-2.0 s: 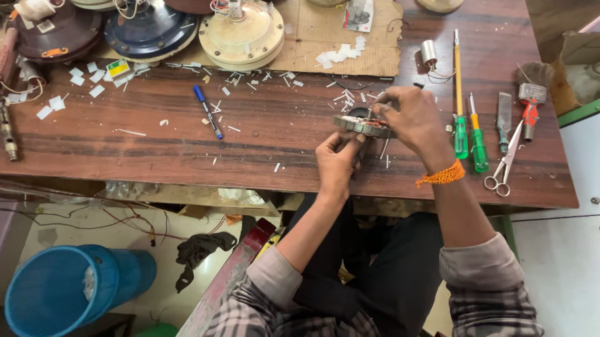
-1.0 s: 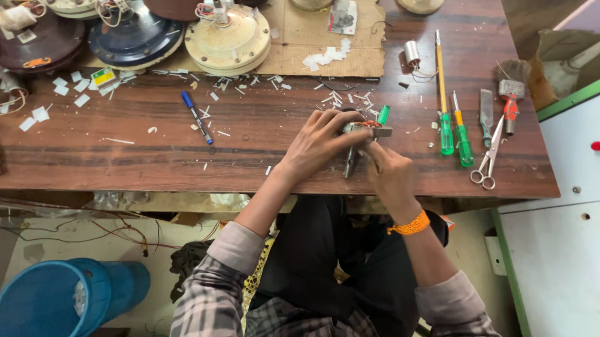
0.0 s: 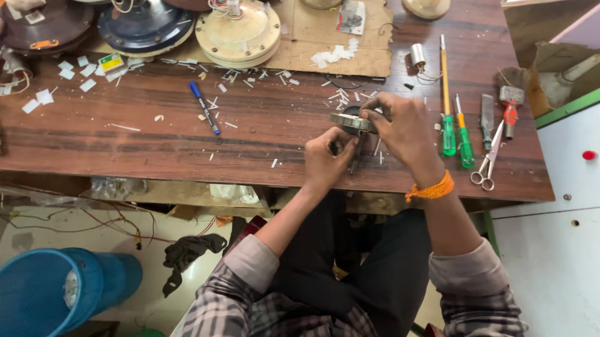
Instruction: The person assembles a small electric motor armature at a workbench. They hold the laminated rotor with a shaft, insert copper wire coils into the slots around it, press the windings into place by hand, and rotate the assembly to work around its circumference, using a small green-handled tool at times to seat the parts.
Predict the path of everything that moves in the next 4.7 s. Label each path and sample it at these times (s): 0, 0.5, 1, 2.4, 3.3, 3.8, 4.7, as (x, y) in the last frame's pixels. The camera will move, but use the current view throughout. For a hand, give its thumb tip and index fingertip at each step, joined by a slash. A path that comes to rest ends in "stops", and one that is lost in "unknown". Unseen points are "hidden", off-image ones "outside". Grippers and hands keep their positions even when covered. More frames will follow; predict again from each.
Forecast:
thin dark winding tool: (382, 111) (385, 101) (412, 91) (392, 157) (403, 94) (391, 141) (394, 170)
left hand: (355, 138)/(348, 139) (360, 141)/(353, 144) (366, 136)/(376, 98) (360, 147)/(358, 141) (364, 139)/(366, 117) (362, 130)/(374, 84) (353, 149)/(364, 142)
right hand: (362, 113)/(366, 105) (367, 109)/(369, 105) (396, 93)/(400, 91) (380, 154)/(386, 150) (391, 99)/(397, 96) (378, 138)/(380, 131) (383, 167)/(387, 160)

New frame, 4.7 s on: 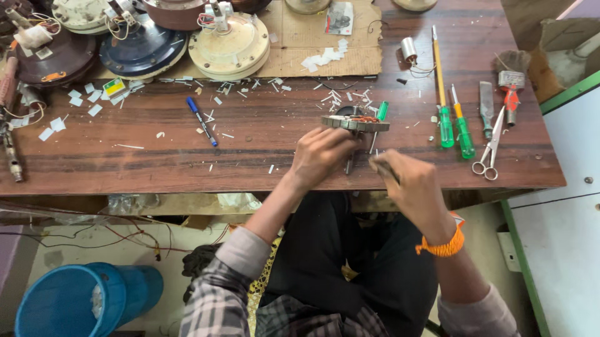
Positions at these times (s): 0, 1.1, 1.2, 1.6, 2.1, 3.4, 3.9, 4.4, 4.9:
thin dark winding tool: (387, 169) (403, 95) (407, 100) (374, 146) (377, 166) (394, 90) (388, 134) (372, 157) (390, 163)
left hand: (347, 152)/(357, 144) (357, 141)/(353, 106) (354, 136)/(361, 95) (352, 134)/(358, 86) (338, 147)/(357, 139) (358, 136)/(361, 105) (354, 131)/(360, 74) (341, 143)/(362, 134) (346, 150)/(348, 145)
right hand: (376, 168)/(379, 161) (388, 102)/(391, 101) (389, 106)/(391, 104) (364, 145)/(370, 141) (362, 158)/(363, 155) (383, 94)/(388, 91) (373, 136)/(376, 133) (358, 151)/(359, 148) (374, 161)/(379, 155)

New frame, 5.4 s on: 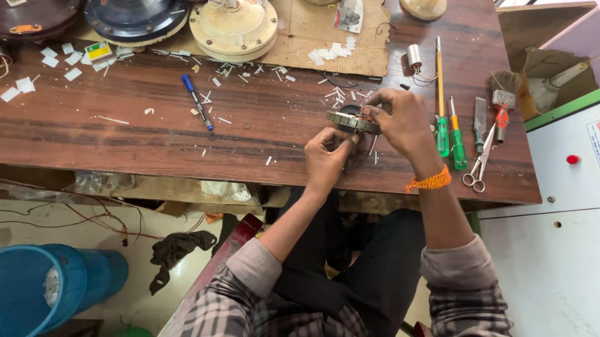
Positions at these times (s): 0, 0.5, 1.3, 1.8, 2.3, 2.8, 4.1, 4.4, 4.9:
laminated motor armature with shaft and copper coils: (357, 123) (372, 126) (364, 123) (363, 124) (356, 122) (361, 121) (367, 125) (361, 123) (355, 122)
thin dark winding tool: (382, 106) (410, 103) (372, 152) (377, 172) (385, 132) (386, 93) (375, 158) (379, 168) (377, 115)
left hand: (355, 137)/(352, 138) (369, 139)/(380, 104) (358, 131)/(381, 99) (347, 145)/(364, 142) (352, 143)/(351, 137) (358, 128)/(354, 123) (344, 141)/(370, 137) (345, 147)/(356, 140) (356, 138)/(352, 135)
right hand: (366, 107)/(366, 104) (392, 104)/(395, 104) (364, 146)/(368, 143) (368, 166)/(368, 158) (371, 128)/(376, 123) (375, 102)/(377, 97) (363, 152)/(365, 147) (367, 160)/(366, 154) (359, 113)/(366, 109)

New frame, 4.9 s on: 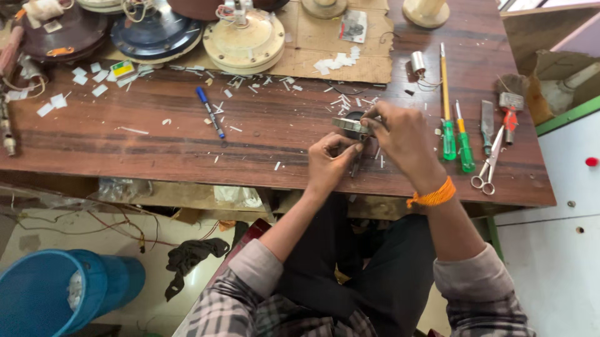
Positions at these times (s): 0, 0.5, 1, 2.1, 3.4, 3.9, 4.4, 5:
laminated motor armature with shaft and copper coils: (360, 127) (365, 126) (370, 129) (364, 129) (371, 127) (371, 126) (373, 131) (363, 126)
thin dark winding tool: (381, 120) (393, 99) (410, 122) (393, 171) (423, 119) (399, 146) (376, 162) (388, 146)
left hand: (361, 143)/(358, 140) (360, 133)/(356, 138) (366, 137)/(380, 94) (351, 153)/(355, 145) (359, 134)/(375, 88) (364, 134)/(377, 97) (350, 147)/(377, 142) (357, 146)/(351, 143)
right hand: (363, 118)/(370, 115) (379, 104)/(383, 101) (389, 124)/(394, 120) (380, 167)/(382, 159) (401, 121)/(405, 117) (385, 144)/(389, 140) (368, 156)/(371, 152) (375, 145)/(379, 140)

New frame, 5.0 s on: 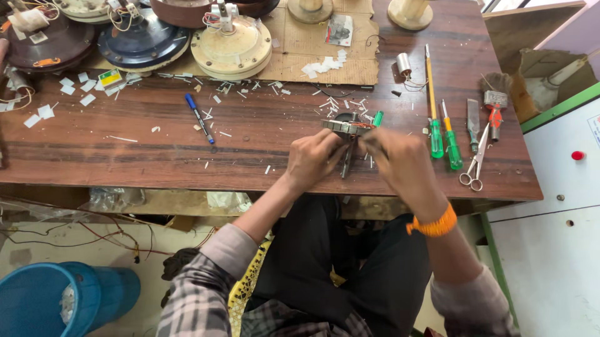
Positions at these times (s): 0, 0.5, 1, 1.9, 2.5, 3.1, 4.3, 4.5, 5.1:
laminated motor armature with shaft and copper coils: (351, 127) (353, 127) (356, 127) (359, 137) (350, 135) (363, 132) (356, 134) stops
thin dark winding tool: (375, 145) (382, 101) (401, 127) (372, 189) (374, 114) (401, 106) (377, 184) (388, 177) (377, 109)
left hand: (346, 147)/(340, 144) (343, 139)/(342, 132) (349, 135)/(361, 91) (340, 161)/(356, 152) (351, 151)/(349, 155) (359, 148)/(350, 123) (342, 157)/(358, 149) (342, 159)/(348, 150) (348, 145)/(343, 148)
right hand: (361, 145)/(366, 140) (370, 107)/(375, 104) (382, 130)/(384, 126) (360, 185)/(361, 175) (357, 121)/(358, 116) (383, 107)/(389, 104) (364, 179)/(365, 171) (376, 173)/(380, 169) (363, 114)/(368, 110)

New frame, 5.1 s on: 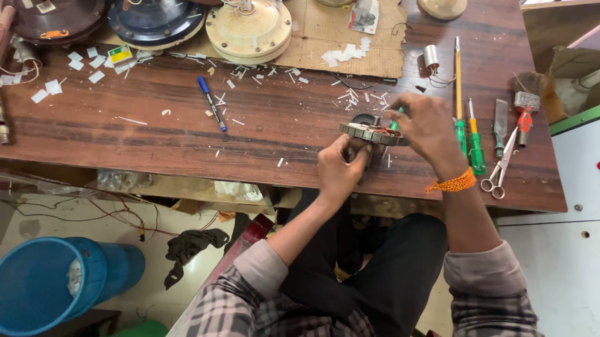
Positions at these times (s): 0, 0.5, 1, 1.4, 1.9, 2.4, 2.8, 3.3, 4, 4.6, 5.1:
laminated motor armature with shaft and copper coils: (373, 134) (383, 136) (382, 137) (376, 135) (370, 137) (378, 137) (381, 138) (382, 138) (369, 135) (376, 136) (384, 140)
thin dark winding tool: (401, 109) (431, 131) (392, 167) (406, 190) (394, 126) (418, 113) (416, 141) (384, 177) (403, 143) (428, 112) (435, 143)
left hand: (367, 146)/(361, 149) (376, 146)/(389, 99) (359, 154)/(389, 150) (363, 160)/(371, 153) (365, 151)/(361, 152) (374, 152)/(376, 135) (375, 150)/(390, 99) (359, 155)/(389, 153) (371, 157)/(367, 153) (368, 148)/(363, 142) (378, 150)/(393, 107)
right hand: (386, 113)/(391, 109) (409, 133)/(410, 131) (381, 159)/(383, 152) (392, 181)/(393, 175) (376, 125)/(383, 121) (402, 112)/(408, 110) (395, 140)/(397, 138) (375, 170)/(376, 167) (384, 138)/(389, 132) (404, 111)/(407, 110) (411, 144)/(409, 139)

